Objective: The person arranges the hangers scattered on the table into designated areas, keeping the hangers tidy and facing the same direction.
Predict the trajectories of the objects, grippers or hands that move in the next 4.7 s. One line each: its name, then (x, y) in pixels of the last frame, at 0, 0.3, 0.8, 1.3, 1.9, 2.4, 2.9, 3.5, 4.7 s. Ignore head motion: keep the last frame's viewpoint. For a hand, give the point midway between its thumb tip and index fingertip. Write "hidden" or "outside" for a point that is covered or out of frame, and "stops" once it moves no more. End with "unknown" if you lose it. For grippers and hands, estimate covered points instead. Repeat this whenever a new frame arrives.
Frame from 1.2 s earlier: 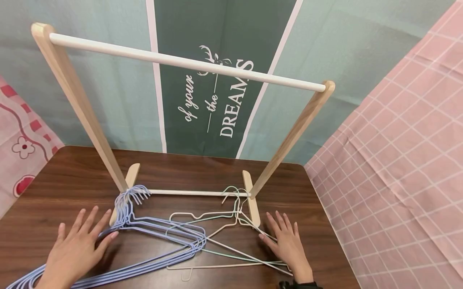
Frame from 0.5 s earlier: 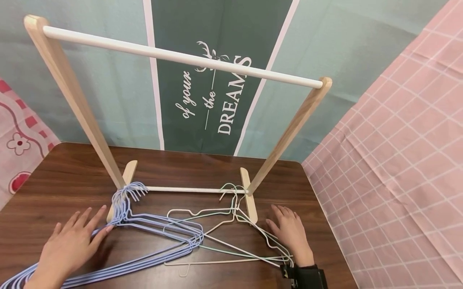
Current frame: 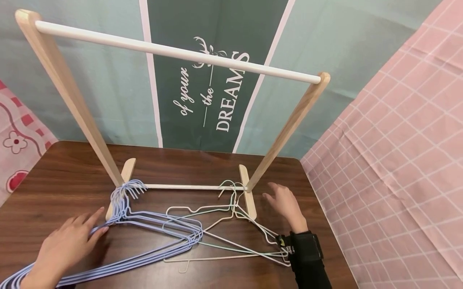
left hand: (105, 222) (104, 223) (104, 225) (105, 228) (113, 223) (116, 223) (116, 223) (113, 221) (106, 219)
right hand: (271, 191) (269, 180) (265, 173) stops

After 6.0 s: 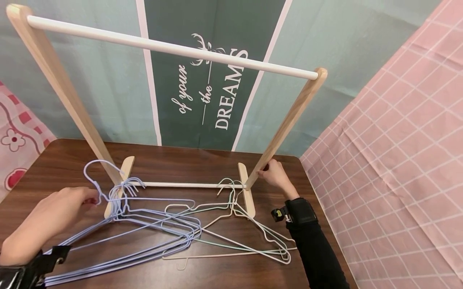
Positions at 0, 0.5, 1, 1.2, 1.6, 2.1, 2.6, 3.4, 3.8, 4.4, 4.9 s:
blue wire hanger: (107, 217) (101, 199) (110, 178) (112, 169) (116, 154) (132, 149) (141, 149) (149, 148) (153, 144) (161, 128) (171, 120)
left hand: (93, 210) (83, 197) (92, 173) (93, 164) (98, 148) (118, 140) (130, 147) (145, 147) (151, 143) (162, 123) (172, 115)

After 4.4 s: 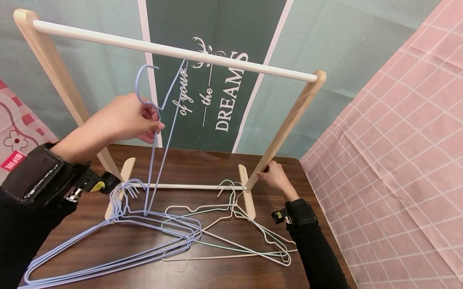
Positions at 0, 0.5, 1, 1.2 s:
blue wire hanger: (162, 130) (172, 122) (182, 116) (184, 115)
left hand: (163, 126) (173, 117) (185, 112) (187, 110)

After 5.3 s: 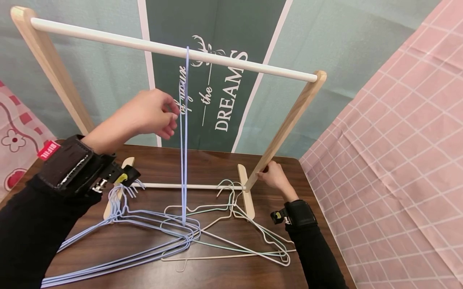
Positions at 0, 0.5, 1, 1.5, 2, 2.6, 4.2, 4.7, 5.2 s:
blue wire hanger: hidden hidden hidden hidden hidden (127, 232) hidden hidden (128, 216)
left hand: (180, 117) (166, 132) (151, 155) (141, 179) (127, 201) (122, 215) unknown

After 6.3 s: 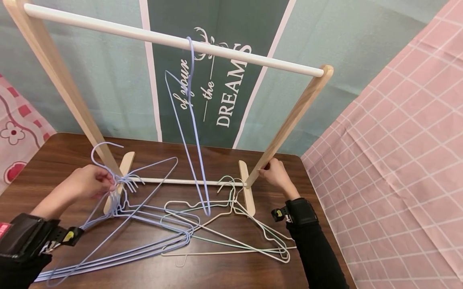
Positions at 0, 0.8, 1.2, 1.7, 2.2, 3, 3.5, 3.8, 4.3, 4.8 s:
blue wire hanger: hidden (127, 192) (128, 187) (133, 181) (140, 168) (147, 152) (157, 139) (164, 131) (172, 122) (179, 118)

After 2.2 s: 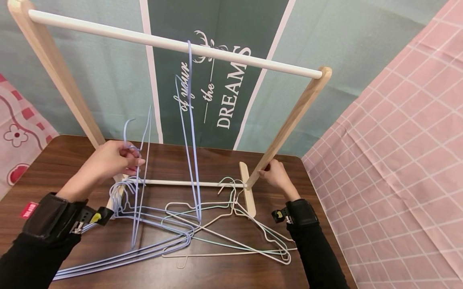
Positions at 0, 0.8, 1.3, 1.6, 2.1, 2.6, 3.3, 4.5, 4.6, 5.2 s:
blue wire hanger: (141, 169) (147, 154) (158, 141) (164, 132) (172, 124) (179, 119) (185, 123) (186, 134) stops
left hand: (142, 161) (149, 141) (161, 128) (168, 120) (176, 110) (183, 104) (189, 105) stops

